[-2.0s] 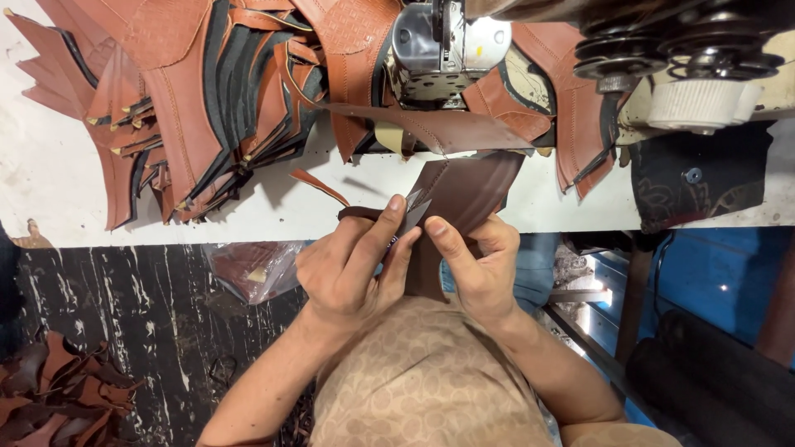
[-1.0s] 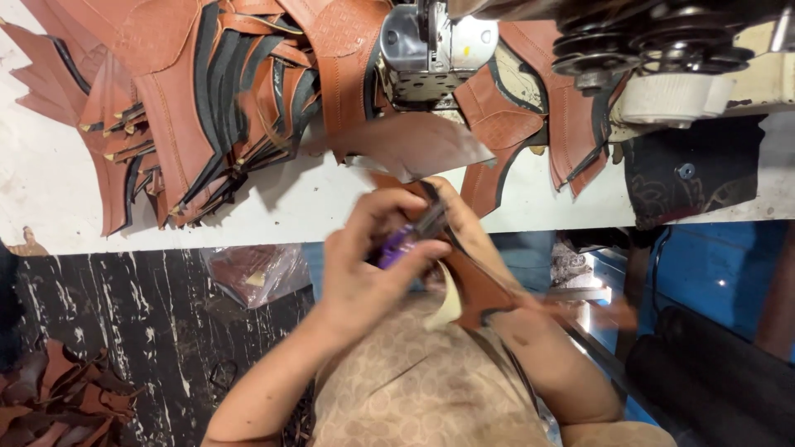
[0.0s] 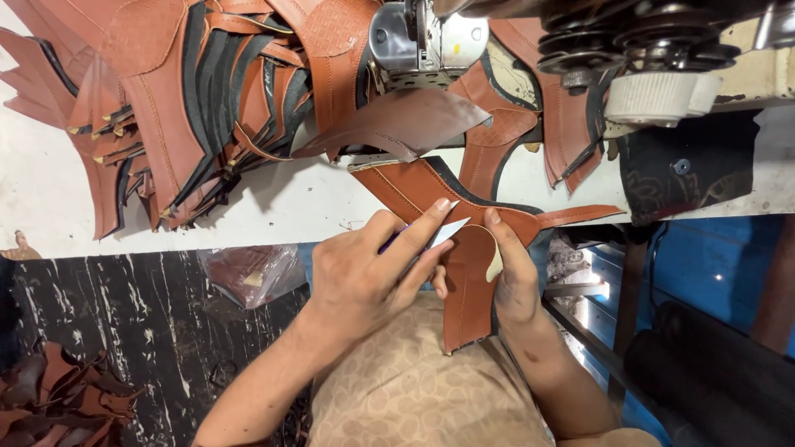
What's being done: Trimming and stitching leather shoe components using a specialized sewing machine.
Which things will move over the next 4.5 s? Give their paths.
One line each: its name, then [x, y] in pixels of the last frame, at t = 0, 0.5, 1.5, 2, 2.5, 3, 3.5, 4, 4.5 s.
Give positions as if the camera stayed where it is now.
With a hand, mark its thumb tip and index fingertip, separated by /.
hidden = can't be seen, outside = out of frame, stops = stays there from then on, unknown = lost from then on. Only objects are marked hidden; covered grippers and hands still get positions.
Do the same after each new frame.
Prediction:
purple thread snips: [425, 241] [421, 241] [401, 234] [419, 240] [416, 239] [431, 246] [378, 245] [168, 170] [384, 225]
brown leather shoe upper with cream tab: [475, 233] [472, 234] [461, 238] [466, 233] [462, 232] [464, 241] [459, 241] [512, 229] [481, 229]
brown leather shoe upper with dark underside: [395, 124] [395, 124] [395, 124] [395, 124] [395, 124] [395, 124] [395, 124] [422, 136] [379, 135]
left hand: [444, 250]/[443, 201] [445, 256]/[446, 207] [429, 230]/[424, 192] [428, 247]/[435, 204] [429, 244]/[437, 197] [443, 261]/[437, 201] [398, 239]/[411, 225] [184, 141]/[188, 128] [404, 239]/[389, 168]
right hand: [503, 213]/[444, 239] [493, 212]/[443, 232] [481, 217]/[421, 234] [490, 217]/[430, 237] [490, 217]/[430, 241] [473, 226]/[427, 249] [462, 220]/[403, 229] [542, 209]/[481, 238] [500, 211]/[466, 208]

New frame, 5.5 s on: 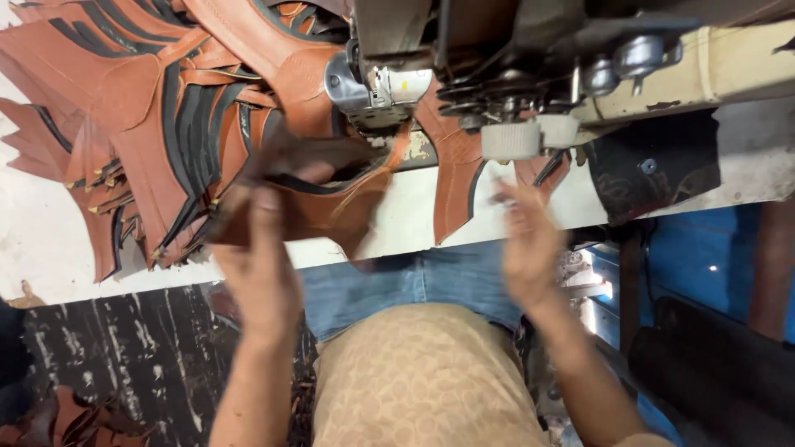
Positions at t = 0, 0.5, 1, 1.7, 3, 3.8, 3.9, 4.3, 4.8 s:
purple thread snips: [519, 205] [628, 187] [621, 191] stops
brown leather shoe upper with cream tab: [335, 209] [354, 161] [375, 171] [369, 161] [364, 146] [364, 152] stops
brown leather shoe upper with dark underside: [311, 155] [305, 63] [290, 86] [273, 114] stops
left hand: [268, 191]/[279, 156] [289, 105]/[315, 110] [325, 83]/[331, 74] [340, 16]/[357, 38] [319, 121]/[298, 108] [347, 166]/[335, 144] [345, 165]/[333, 142] stops
right hand: [512, 210]/[497, 185] [538, 172]/[541, 154] [435, 133]/[405, 103] [412, 147]/[416, 143] [420, 154]/[419, 147] [411, 119]/[411, 98] [419, 118]/[414, 102] [428, 117]/[420, 91] [454, 107]/[446, 77]

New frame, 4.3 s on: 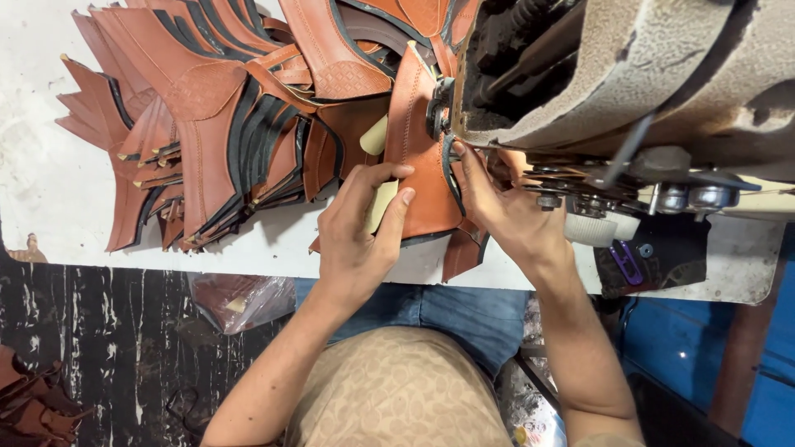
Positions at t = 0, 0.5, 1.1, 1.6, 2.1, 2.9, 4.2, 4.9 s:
brown leather shoe upper with cream tab: [422, 184] [426, 187] [429, 185] [426, 183] [429, 183] [427, 178] [429, 165] [424, 160]
left hand: [408, 192]/[402, 171] [411, 192]/[405, 170] [411, 186]/[407, 164] [410, 183]/[407, 159] [411, 180]/[408, 155] [409, 171]/[409, 144] [409, 156]/[418, 120] [405, 151]/[403, 97]
right hand: [476, 164]/[474, 141] [503, 162]/[505, 137] [467, 180]/[463, 158] [461, 178]/[455, 159] stops

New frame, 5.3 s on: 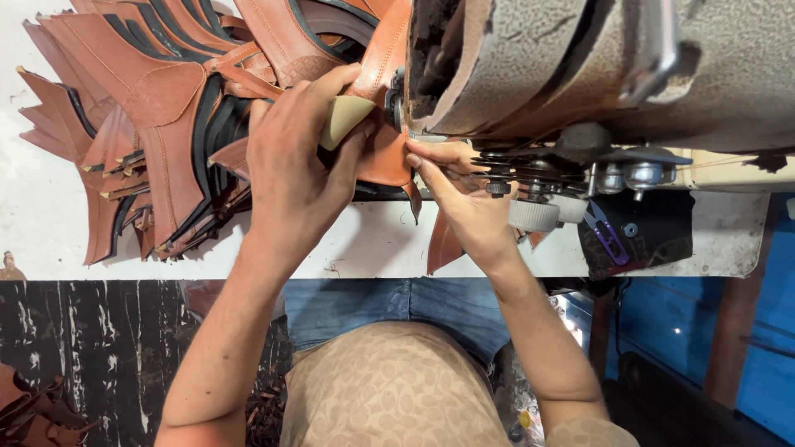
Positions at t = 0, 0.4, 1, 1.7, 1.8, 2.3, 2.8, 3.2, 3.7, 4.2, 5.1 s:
brown leather shoe upper with cream tab: [385, 143] [383, 137] [383, 132] [380, 123] [380, 123] [385, 110] [389, 87] [381, 60] [352, 93] [338, 127] [356, 140]
left hand: [361, 130]/[352, 73] [362, 124]/[352, 68] [364, 118]/[357, 65] [372, 100]/[365, 56] [369, 99]/[362, 55] [374, 88]/[368, 39] [374, 72]/[368, 18] [366, 59]/[362, 6] [327, 93]/[319, 63] [322, 146]/[314, 130] [359, 168]/[343, 159]
right hand: [422, 164]/[416, 144] [421, 161]/[414, 142] [422, 160]/[417, 141] [417, 161]/[414, 142] [418, 161]/[415, 142] [419, 159]/[418, 141] [419, 161]/[418, 140] [422, 175]/[415, 144] [432, 156]/[413, 129] [449, 161]/[442, 112] [411, 168]/[408, 145]

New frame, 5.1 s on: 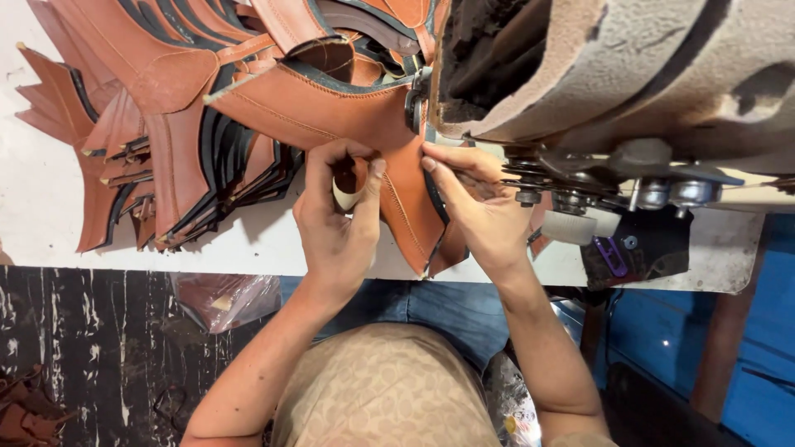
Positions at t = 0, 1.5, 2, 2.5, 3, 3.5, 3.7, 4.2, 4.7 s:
brown leather shoe upper with cream tab: [379, 137] [412, 43] [398, 10] outside outside [435, 0] stops
brown leather shoe upper with dark underside: hidden [317, 76] [317, 76] [186, 9] outside [338, 38] stops
brown leather shoe upper with black trim: [452, 248] [471, 193] [488, 204] [530, 252] [499, 265] [417, 240] [431, 237] [426, 210] [418, 185]
left hand: [380, 167]/[364, 157] [388, 141]/[376, 68] outside outside outside [403, 224]/[359, 167] [407, 192]/[399, 139] [401, 152]/[404, 111] [393, 225]/[397, 184]
right hand: [433, 169]/[431, 145] [474, 167]/[485, 138] [464, 200]/[505, 161] [503, 253]/[559, 201] [466, 252]/[526, 196] [451, 214]/[465, 168] [446, 178]/[448, 149] [443, 164]/[440, 144] [442, 163]/[437, 142]

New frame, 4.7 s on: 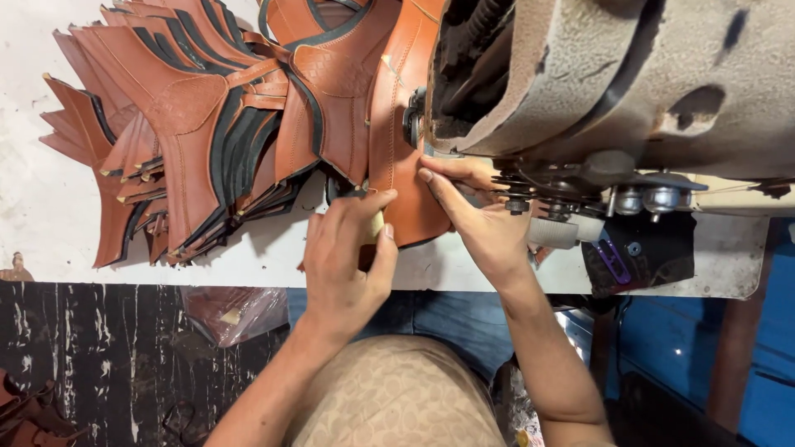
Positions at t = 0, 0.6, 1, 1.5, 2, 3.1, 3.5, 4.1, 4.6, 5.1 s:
brown leather shoe upper with black trim: [410, 199] [409, 142] [417, 98] [368, 102] [360, 153] [399, 97] [395, 70] [414, 66] hidden hidden
brown leather shoe upper with black trim: [540, 253] [540, 253] [540, 253] [540, 253] [540, 253] [504, 253] [496, 253] [418, 226] [412, 196] [401, 180]
left hand: [387, 236]/[389, 198] [387, 135]/[402, 96] [409, 91]/[404, 70] [355, 132]/[353, 111] [362, 192]/[365, 182] [385, 193]/[365, 131] [375, 152]/[370, 101] [396, 192]/[389, 142] [426, 223]/[403, 225] [369, 190]/[382, 148]
right hand: [433, 178]/[429, 159] [439, 177]/[431, 157] [435, 193]/[433, 166] [474, 179]/[482, 158] [441, 171]/[432, 151] [558, 170]/[544, 156] [541, 211]/[531, 189] [438, 184]/[435, 161] stops

